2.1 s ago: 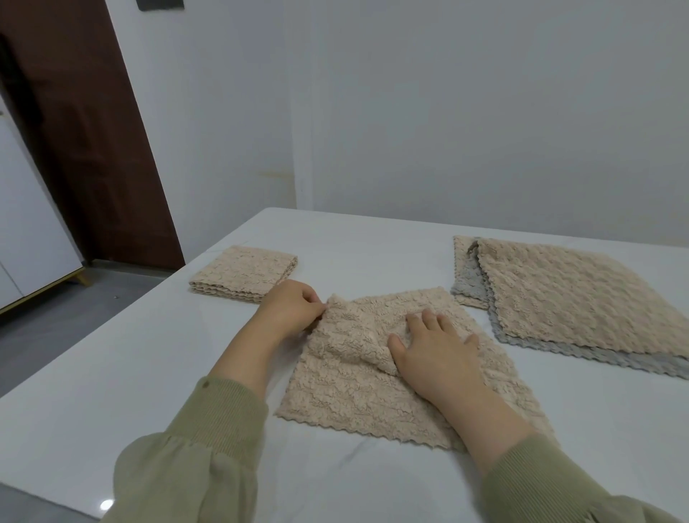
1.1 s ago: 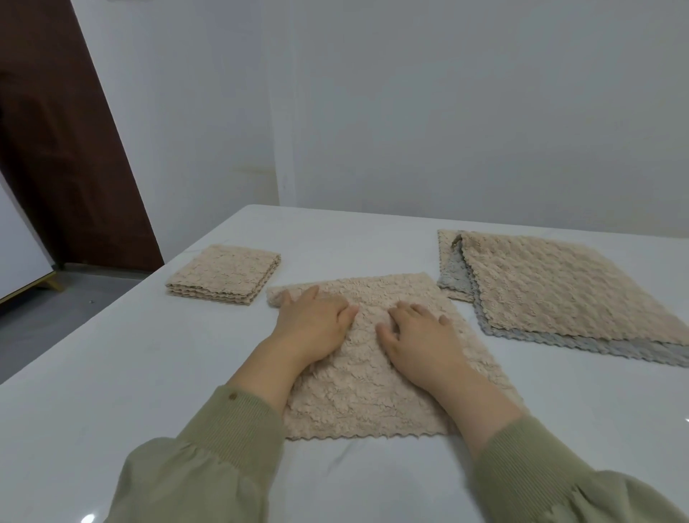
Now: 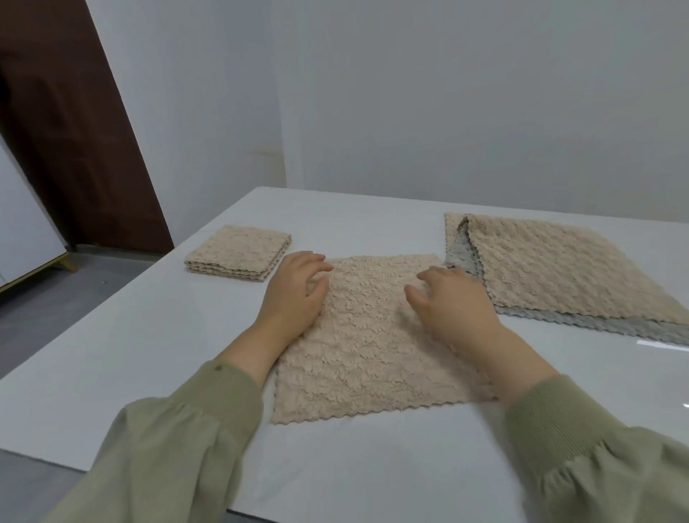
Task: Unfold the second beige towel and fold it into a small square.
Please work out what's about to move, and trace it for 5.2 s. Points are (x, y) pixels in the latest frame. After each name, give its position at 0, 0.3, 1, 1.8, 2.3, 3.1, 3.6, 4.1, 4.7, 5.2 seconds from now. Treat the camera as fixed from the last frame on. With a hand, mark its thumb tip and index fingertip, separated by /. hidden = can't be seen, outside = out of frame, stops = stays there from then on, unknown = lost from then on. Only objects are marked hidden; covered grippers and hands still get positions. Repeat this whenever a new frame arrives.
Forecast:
beige textured towel: (374, 329) (374, 333) (371, 335) (380, 334) (380, 286) (367, 294) (379, 287) (382, 290) (381, 293) (380, 295)
left hand: (322, 274)/(332, 265) (314, 257)/(320, 250) (308, 265)/(317, 236) (291, 243)/(299, 247) (306, 237)/(312, 226) (284, 288)/(298, 282) (303, 275)/(306, 272) (304, 294)/(309, 287) (306, 311)/(312, 291) (307, 322)/(314, 303)
right hand: (409, 283)/(418, 275) (418, 255)/(418, 245) (430, 273)/(417, 251) (439, 237)/(440, 254) (461, 224)/(449, 232) (436, 308)/(437, 303) (484, 279)/(468, 272) (484, 287)/(469, 282) (482, 294)/(472, 294) (479, 303)/(468, 302)

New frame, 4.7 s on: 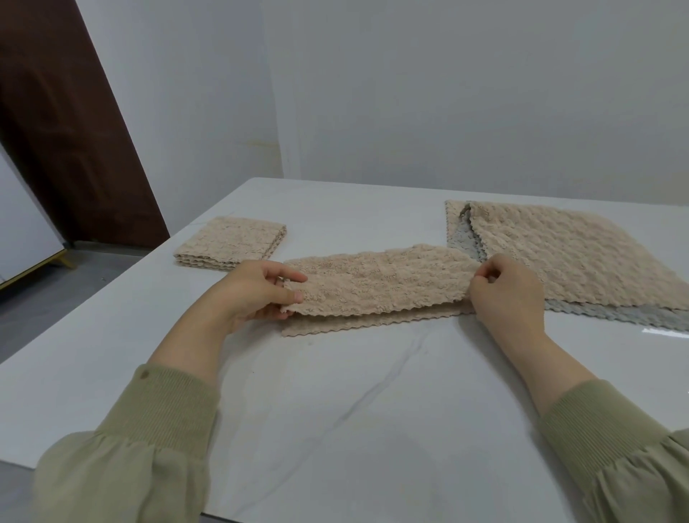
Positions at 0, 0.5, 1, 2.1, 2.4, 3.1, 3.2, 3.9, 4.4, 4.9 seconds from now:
beige textured towel: (379, 284) (378, 286) (376, 289) (385, 285) (383, 285) (387, 298) (388, 301) (371, 301) (379, 301) (381, 302)
left hand: (300, 304)/(307, 283) (301, 315)/(309, 296) (325, 278)/(314, 276) (367, 313)/(363, 321) (361, 298)/(351, 316) (386, 287)/(376, 259) (383, 287)/(375, 259) (339, 279)/(319, 257) (400, 305)/(392, 270) (399, 306)/(392, 270)
right hand: (486, 283)/(475, 283) (483, 293)/(471, 291) (436, 291)/(433, 291) (413, 310)/(412, 317) (436, 295)/(437, 277) (425, 276)/(426, 256) (423, 290)/(427, 268) (409, 282)/(417, 260) (447, 273)/(441, 286) (450, 270)/(450, 263)

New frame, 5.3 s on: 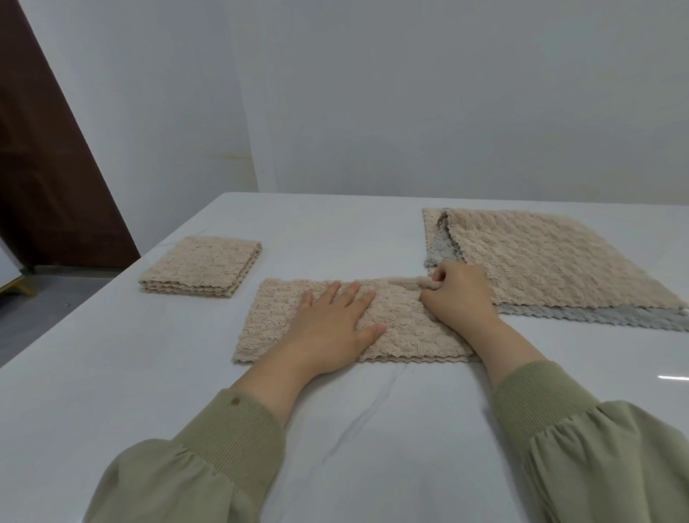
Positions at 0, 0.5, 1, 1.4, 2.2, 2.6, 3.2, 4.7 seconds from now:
beige textured towel: (364, 318) (361, 314) (355, 311) (345, 301) (389, 350) (380, 350) (380, 348) (380, 342)
left hand: (383, 322)/(374, 286) (362, 287)/(358, 247) (339, 284)/(334, 292) (323, 264)/(314, 277) (341, 280)/(335, 293) (361, 299)/(355, 267) (328, 266)/(316, 268) (337, 253)/(320, 269)
right hand: (430, 289)/(433, 282) (415, 276)/(398, 272) (374, 294)/(394, 254) (387, 277)/(383, 279) (412, 288)/(409, 274) (378, 303)/(371, 272) (397, 265)/(399, 253) (376, 275)/(380, 274)

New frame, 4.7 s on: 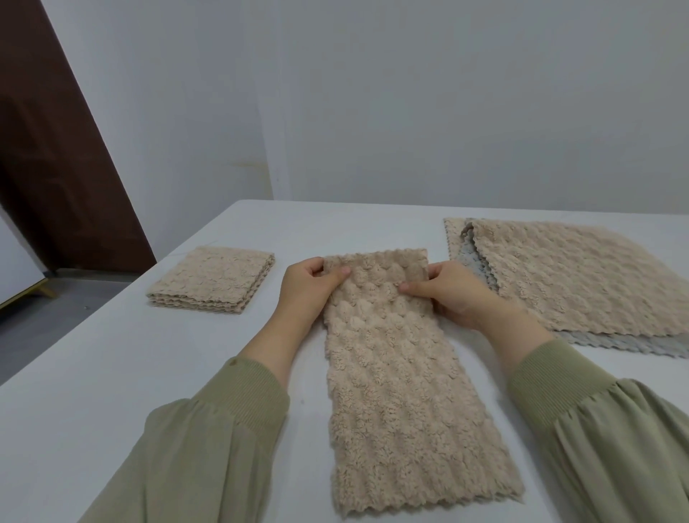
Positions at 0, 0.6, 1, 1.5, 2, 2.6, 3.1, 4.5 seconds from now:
beige textured towel: (401, 367) (384, 315) (384, 313) (389, 329) (389, 331) (394, 335) (389, 337) (380, 335)
left hand: (354, 268)/(336, 284) (314, 248)/(327, 239) (319, 245)/(329, 246) (355, 321)/(354, 307) (361, 337)/(354, 301) (368, 304)/(359, 274) (386, 340)/(382, 298) (365, 318)/(368, 291)
right hand: (397, 293)/(401, 291) (423, 244)/(411, 243) (412, 273)/(399, 263) (435, 324)/(423, 326) (437, 330)/(432, 325) (436, 343)/(431, 341) (410, 313)/(398, 299) (394, 315)/(388, 287)

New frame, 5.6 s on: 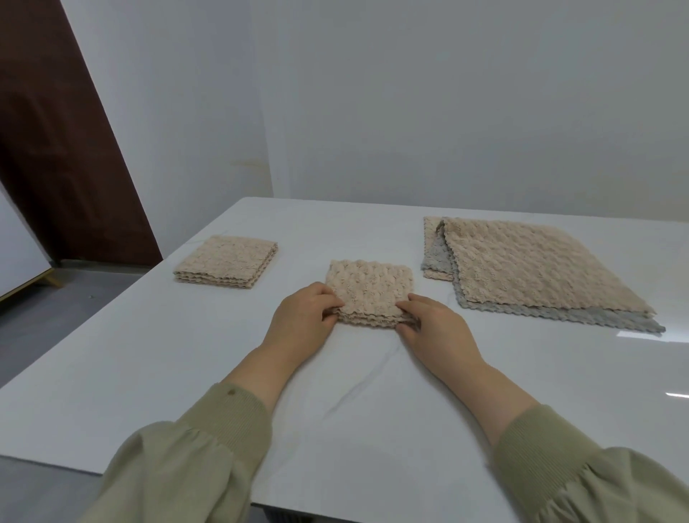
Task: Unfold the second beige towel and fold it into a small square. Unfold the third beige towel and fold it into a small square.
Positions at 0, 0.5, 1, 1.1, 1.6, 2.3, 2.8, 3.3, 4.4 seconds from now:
beige textured towel: (369, 290) (369, 243) (376, 223) stops
beige textured towel: (530, 266) (530, 266) (530, 266) (530, 266) (530, 266) (530, 266) (530, 264) (441, 310) (375, 332)
left hand: (334, 312)/(342, 300) (340, 254)/(347, 247) (352, 233)/(358, 227) (353, 232)/(358, 225) (358, 250)/(360, 235) (399, 311)/(386, 284) (399, 310)/(387, 284) (334, 284)/(336, 276) (312, 285)/(322, 267)
right hand: (399, 322)/(395, 297) (392, 262)/(390, 259) (397, 236)/(396, 229) (398, 235)/(397, 228) (398, 241)/(399, 241) (452, 300)/(451, 288) (453, 299)/(466, 284) (387, 313)/(409, 277) (363, 308)/(371, 290)

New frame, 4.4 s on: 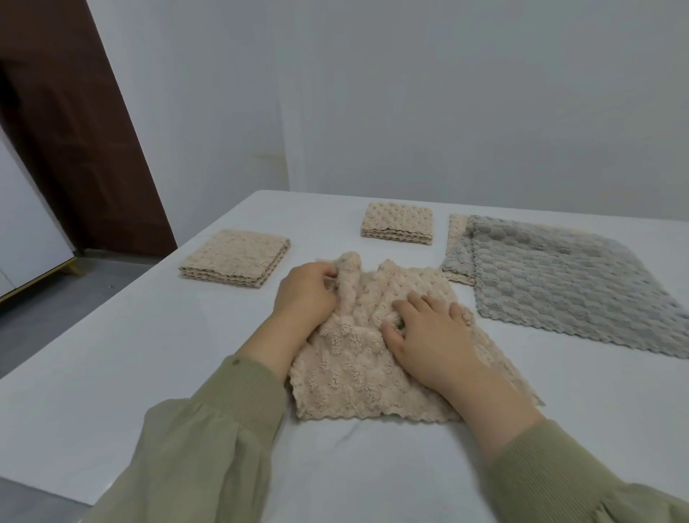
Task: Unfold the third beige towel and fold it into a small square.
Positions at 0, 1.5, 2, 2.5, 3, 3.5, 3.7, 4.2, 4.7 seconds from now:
beige textured towel: (393, 340) (383, 339) (381, 356) (378, 368) (378, 364) (380, 364) (383, 360) (387, 276) (379, 291)
left hand: (326, 287)/(338, 268) (353, 380)/(353, 324) (336, 281)/(336, 266) (327, 286)/(324, 266) (311, 277)/(313, 262) (303, 273)/(302, 269) (292, 261)/(294, 259) (287, 232)/(298, 218) (293, 266)/(296, 256)
right hand: (383, 317)/(392, 295) (384, 374)/(408, 324) (420, 302)/(431, 302) (411, 286)/(418, 266) (435, 282)/(428, 266) (455, 272)/(453, 277) (459, 266)/(467, 282) (469, 213)/(458, 207) (468, 274)/(452, 262)

